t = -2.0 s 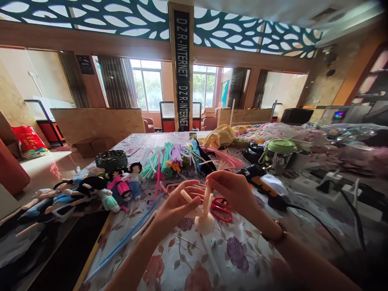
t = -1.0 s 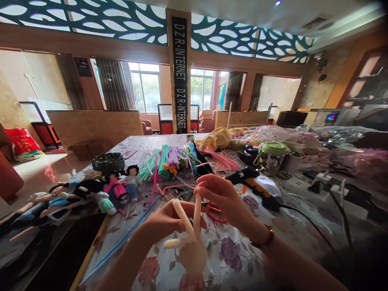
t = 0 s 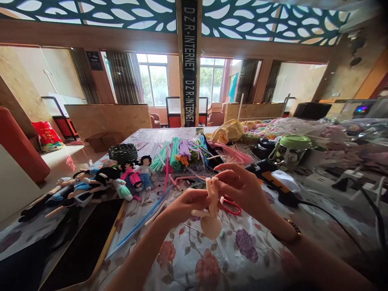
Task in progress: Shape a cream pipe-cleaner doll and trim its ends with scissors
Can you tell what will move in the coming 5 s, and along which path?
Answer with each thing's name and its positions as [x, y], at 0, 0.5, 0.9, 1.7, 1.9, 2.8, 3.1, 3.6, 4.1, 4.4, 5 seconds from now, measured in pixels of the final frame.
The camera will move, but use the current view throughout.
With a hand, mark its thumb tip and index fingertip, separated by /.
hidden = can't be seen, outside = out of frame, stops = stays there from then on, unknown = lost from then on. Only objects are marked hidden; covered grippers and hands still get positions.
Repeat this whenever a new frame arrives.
cream pipe-cleaner doll: [212, 213] [211, 211] [206, 212] [210, 205] [210, 204] [212, 203] [211, 207] [209, 211] [207, 219] [201, 212] [195, 203]
left hand: [215, 203]/[221, 207] [216, 198]/[218, 206] [214, 199]/[210, 208] [210, 191]/[210, 193] [208, 192]/[209, 194] [212, 191]/[215, 197] [214, 192]/[217, 198] [216, 194]/[217, 202] [212, 192]/[218, 202] [203, 184]/[211, 188] [192, 178]/[198, 176]
right hand: [216, 184]/[214, 173] [214, 183]/[212, 173] [210, 182]/[207, 189] [209, 184]/[210, 191] [209, 186]/[210, 181] [208, 184]/[207, 187] [210, 183]/[207, 186] [214, 184]/[210, 179] [210, 189]/[207, 187] [215, 178]/[207, 175] [227, 204]/[231, 204]

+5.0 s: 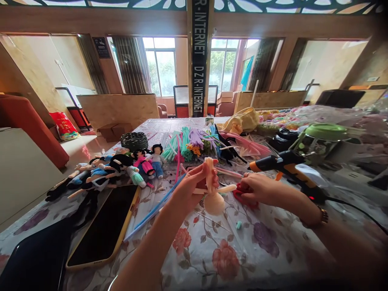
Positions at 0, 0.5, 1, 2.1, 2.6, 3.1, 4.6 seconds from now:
cream pipe-cleaner doll: [213, 192] [210, 194] [211, 196] [208, 199] [203, 200] [195, 214] [198, 214]
red-handled scissors: [242, 190] [247, 172] [251, 170] [248, 170] [245, 172] [242, 197] [242, 202]
left hand: [210, 165]/[215, 164] [211, 167]/[216, 169] [216, 172]/[221, 176] [219, 172]/[223, 179] [222, 173]/[223, 179] [224, 186]/[219, 197] [227, 188]/[221, 201]
right hand: [242, 195]/[246, 195] [245, 178]/[248, 178] [242, 183]/[260, 170] [242, 183]/[261, 165] [237, 182]/[257, 171] [231, 203]/[248, 209] [248, 208]/[253, 216]

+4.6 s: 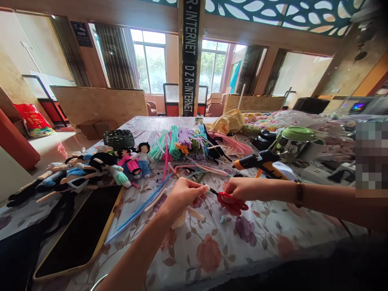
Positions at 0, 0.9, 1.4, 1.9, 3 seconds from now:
cream pipe-cleaner doll: [184, 212] [191, 197] [198, 188] [200, 184] [213, 190]
left hand: [211, 186]/[206, 199] [206, 173]/[207, 177] [199, 166]/[201, 159] [200, 167]/[198, 158] [203, 168]/[200, 156]
right hand: [230, 204]/[234, 211] [223, 189]/[227, 194] [197, 178]/[198, 191] [201, 171]/[201, 171] [204, 170]/[199, 179]

